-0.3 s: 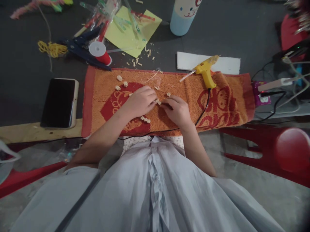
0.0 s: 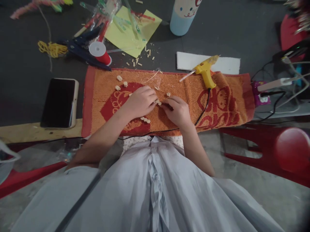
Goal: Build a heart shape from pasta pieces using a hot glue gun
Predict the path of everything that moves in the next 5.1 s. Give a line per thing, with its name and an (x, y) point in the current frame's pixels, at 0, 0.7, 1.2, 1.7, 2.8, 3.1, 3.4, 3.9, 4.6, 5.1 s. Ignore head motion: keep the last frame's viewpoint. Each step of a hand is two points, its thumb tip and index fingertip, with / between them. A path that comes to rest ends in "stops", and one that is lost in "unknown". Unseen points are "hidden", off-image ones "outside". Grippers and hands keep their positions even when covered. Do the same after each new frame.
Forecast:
left hand: (156, 102)/(156, 101) (125, 115)/(134, 108) (142, 124)/(147, 118) (145, 125)/(149, 121) (135, 120)/(127, 130) stops
right hand: (162, 104)/(161, 104) (165, 112)/(160, 107) (161, 106)/(161, 103) (161, 105)/(161, 103) (165, 108)/(165, 108) (167, 100)/(159, 95) (166, 100)/(162, 104) (175, 91)/(172, 94) (198, 88)/(198, 96) (202, 92)/(198, 101)

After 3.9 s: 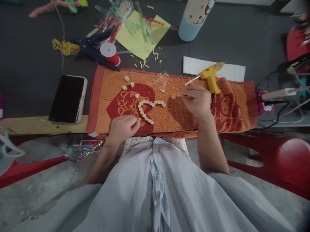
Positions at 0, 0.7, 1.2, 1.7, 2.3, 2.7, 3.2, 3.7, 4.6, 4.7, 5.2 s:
right hand: (180, 94)/(177, 97) (203, 92)/(203, 100) (207, 97)/(202, 105) (173, 108)/(177, 108) (163, 108)/(166, 105) stops

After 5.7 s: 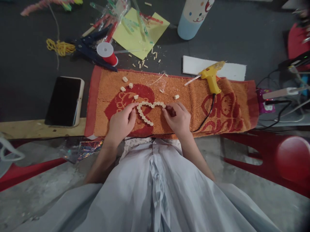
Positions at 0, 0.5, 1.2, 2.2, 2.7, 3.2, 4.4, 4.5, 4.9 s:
right hand: (164, 108)/(165, 107) (162, 108)/(161, 101) (160, 106)/(159, 103) (163, 110)/(163, 103) (163, 110)/(163, 103) (163, 110)/(163, 103) (164, 109)/(164, 105) stops

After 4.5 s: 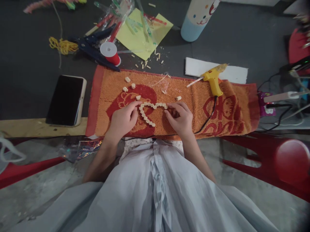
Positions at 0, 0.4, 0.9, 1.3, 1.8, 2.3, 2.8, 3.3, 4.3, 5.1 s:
right hand: (167, 110)/(166, 106) (167, 110)/(167, 107) (167, 110)/(167, 107) (167, 109)/(167, 108) (168, 108)/(166, 108) (168, 109)/(166, 108) (172, 109)/(170, 108) (178, 118)/(176, 118) (180, 103)/(177, 100) (180, 106)/(176, 104)

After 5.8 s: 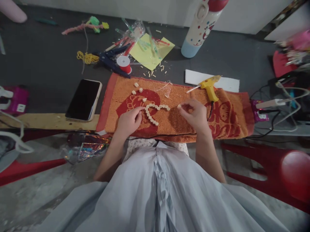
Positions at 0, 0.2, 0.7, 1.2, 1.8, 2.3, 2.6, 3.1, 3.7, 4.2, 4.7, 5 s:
small ridged pasta piece: (179, 106) (171, 113) (168, 113) stops
right hand: (179, 107)/(180, 107) (171, 113)/(172, 113) (169, 114)/(169, 114) stops

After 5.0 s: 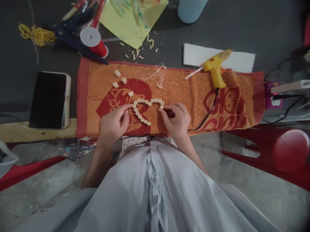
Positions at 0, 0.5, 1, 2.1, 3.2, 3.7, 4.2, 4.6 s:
right hand: (161, 108)/(163, 110) (161, 109)/(163, 111) (162, 109)/(163, 110) (162, 109)/(163, 109) (162, 109)/(163, 109) (162, 109)/(163, 109) (161, 110)/(164, 108) (159, 112)/(163, 102)

